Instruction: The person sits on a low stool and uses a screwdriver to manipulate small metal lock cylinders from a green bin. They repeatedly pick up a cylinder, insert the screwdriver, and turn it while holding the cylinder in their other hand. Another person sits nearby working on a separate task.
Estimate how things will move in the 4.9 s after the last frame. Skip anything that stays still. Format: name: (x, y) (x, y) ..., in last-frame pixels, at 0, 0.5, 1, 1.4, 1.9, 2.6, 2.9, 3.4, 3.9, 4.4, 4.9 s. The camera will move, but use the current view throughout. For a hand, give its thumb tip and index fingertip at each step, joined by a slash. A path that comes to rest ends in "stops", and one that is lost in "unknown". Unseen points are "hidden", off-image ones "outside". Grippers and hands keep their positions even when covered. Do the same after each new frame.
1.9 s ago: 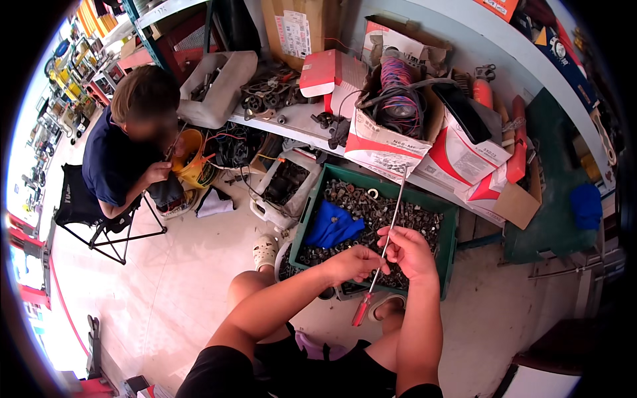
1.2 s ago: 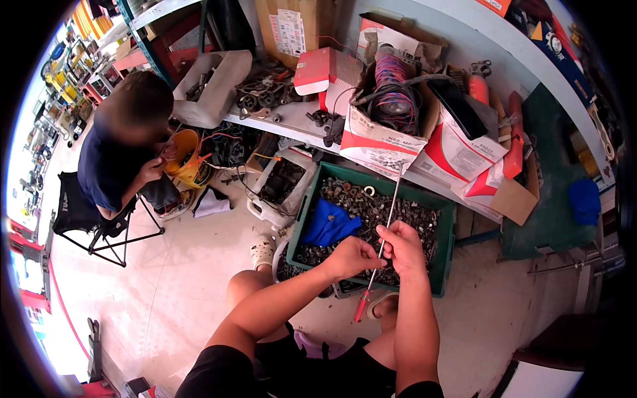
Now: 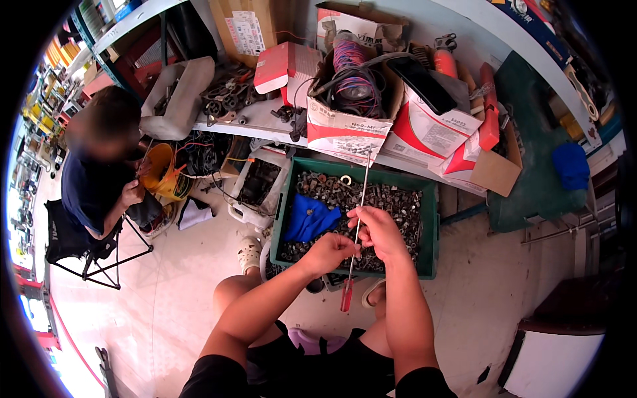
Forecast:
long red-handled screwdriver: (357, 234) (353, 225) (353, 223) (354, 220) (355, 220) (328, 244) (355, 234) (358, 232) (358, 229) (362, 234) (361, 234)
handful of small metal parts: hidden hidden hidden hidden hidden (291, 200) (313, 223) hidden hidden hidden hidden
left hand: (357, 248)/(357, 257) (355, 241)/(348, 248) (355, 241)/(344, 245) (353, 237)/(347, 242) (352, 233)/(349, 226) (281, 175)/(298, 184) (318, 213)/(320, 213) (358, 244)/(356, 251) (357, 245)/(355, 250) (368, 253)/(361, 258) (360, 249)/(366, 257)
right hand: (360, 210)/(354, 217) (356, 205)/(350, 213) (353, 203)/(356, 211) (357, 202)/(354, 203) (355, 204)/(357, 207) (326, 237)/(328, 237) (361, 204)/(353, 213) (363, 196)/(356, 209) (362, 195)/(356, 208) (361, 194)/(360, 205) (364, 212)/(354, 218)

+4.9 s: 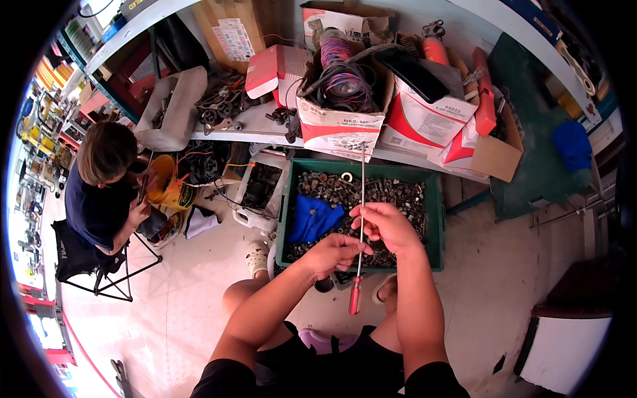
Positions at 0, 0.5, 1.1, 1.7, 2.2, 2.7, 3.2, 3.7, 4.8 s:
long red-handled screwdriver: (362, 231) (359, 227) (366, 236) (376, 235) stops
left hand: (363, 246)/(369, 254) (369, 247)/(358, 253) (370, 243)/(369, 255) (379, 242)/(381, 251) (376, 241)/(385, 252) (377, 244)/(373, 250) (372, 242)/(379, 254) (378, 251)/(374, 258) (379, 249)/(380, 257)
right hand: (364, 208)/(354, 215) (351, 210)/(360, 216) (369, 202)/(357, 212) (370, 201)/(374, 212) (376, 204)/(366, 214) (363, 209)/(372, 216) (372, 208)/(359, 215) (370, 208)/(377, 216) (368, 211)/(375, 222)

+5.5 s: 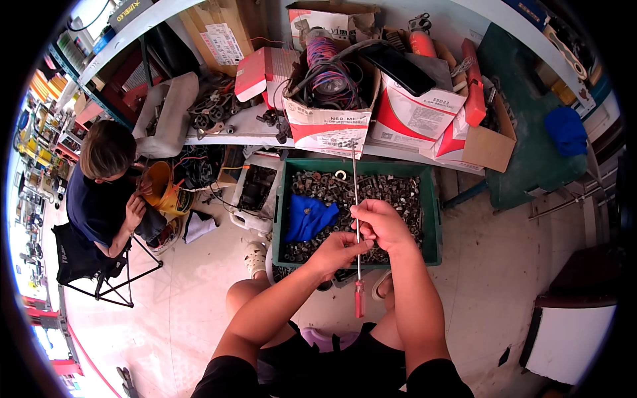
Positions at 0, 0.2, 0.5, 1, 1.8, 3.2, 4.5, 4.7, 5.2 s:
long red-handled screwdriver: (357, 231) (354, 229) (351, 225) (348, 221) (347, 221) (348, 220) (371, 229) (369, 227) (352, 225)
left hand: (371, 242)/(367, 251) (365, 242)/(356, 250) (357, 238)/(356, 245) (352, 233)/(356, 240) (350, 230)/(348, 236) (350, 226)/(353, 230) (343, 225)/(344, 222) (343, 223)/(343, 225) (329, 207)/(333, 215)
right hand: (354, 207)/(357, 215) (349, 208)/(355, 214) (346, 206)/(348, 214) (345, 207)/(345, 212) (342, 206)/(349, 210) (346, 201)/(340, 208) (369, 207)/(365, 216) (365, 205)/(363, 216) (348, 200)/(343, 210)

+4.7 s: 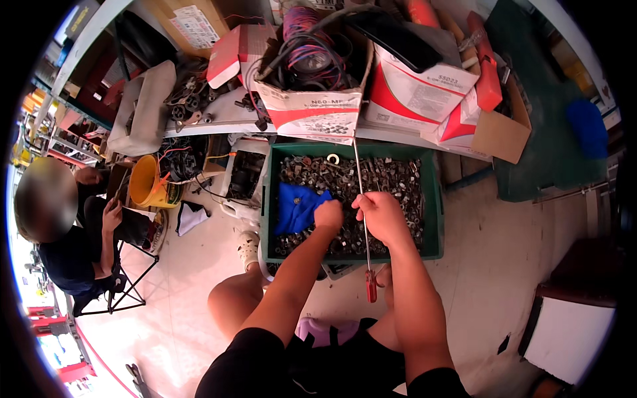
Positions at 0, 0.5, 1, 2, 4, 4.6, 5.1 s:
long red-handled screwdriver: (364, 221) (345, 220) (339, 222) (342, 225) (331, 233) (323, 234) (326, 232)
left hand: (338, 210)/(338, 211) (320, 197)/(325, 206) (340, 229)/(345, 244) (343, 230)/(348, 243) (335, 237)/(341, 248) (326, 231)/(338, 245) (328, 234)/(330, 240)
right hand: (360, 197)/(358, 208) (340, 191)/(336, 203) (335, 189)/(328, 201) (339, 186)/(332, 200) (331, 199)/(330, 206) (328, 198)/(319, 203) (324, 195)/(328, 203)

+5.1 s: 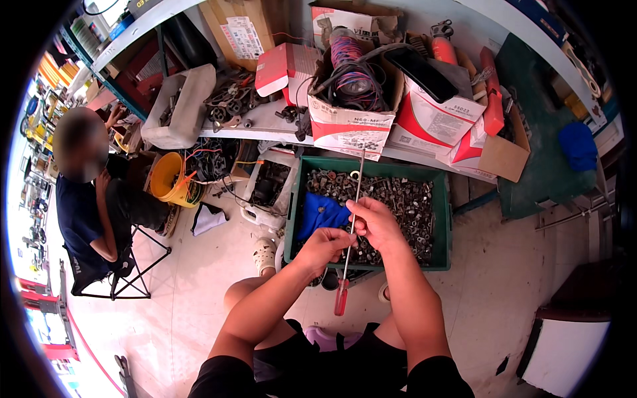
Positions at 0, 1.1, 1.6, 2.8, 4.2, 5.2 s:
long red-handled screwdriver: (351, 235) (351, 230) (351, 236) (346, 237) (312, 241) (295, 238)
left hand: (353, 237)/(354, 243) (349, 234)/(356, 246) (355, 238)/(351, 246) (343, 233)/(347, 248) (317, 220)/(314, 243) (294, 214)/(315, 214)
right hand: (352, 202)/(354, 210) (357, 204)/(347, 212) (352, 204)/(354, 213) (348, 202)/(348, 211) (364, 155)/(355, 156) (366, 155)/(360, 162)

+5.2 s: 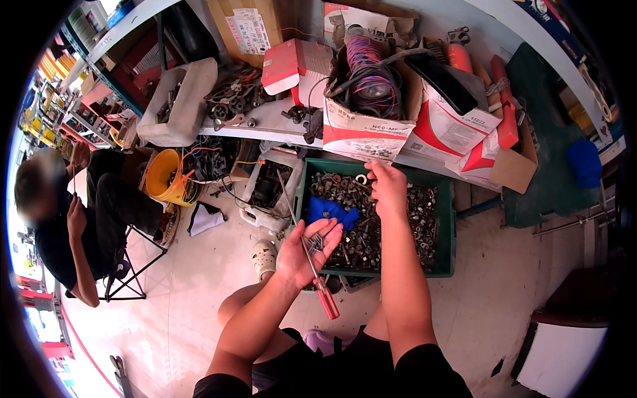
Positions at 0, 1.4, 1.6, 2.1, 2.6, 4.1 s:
long red-handled screwdriver: (304, 247) (315, 230) (313, 231) (313, 230) (312, 229) (344, 252)
handful of small metal parts: (315, 243) (326, 229) (324, 228) (324, 228) (324, 228) (291, 290)
left hand: (302, 221)/(325, 223) (313, 205)/(339, 201) (311, 205)/(336, 201) unknown
right hand: (377, 161)/(370, 168) (377, 158)/(371, 160) (379, 156)/(369, 157) (381, 155)/(370, 158) (379, 157)/(375, 159) (351, 276)/(356, 279)

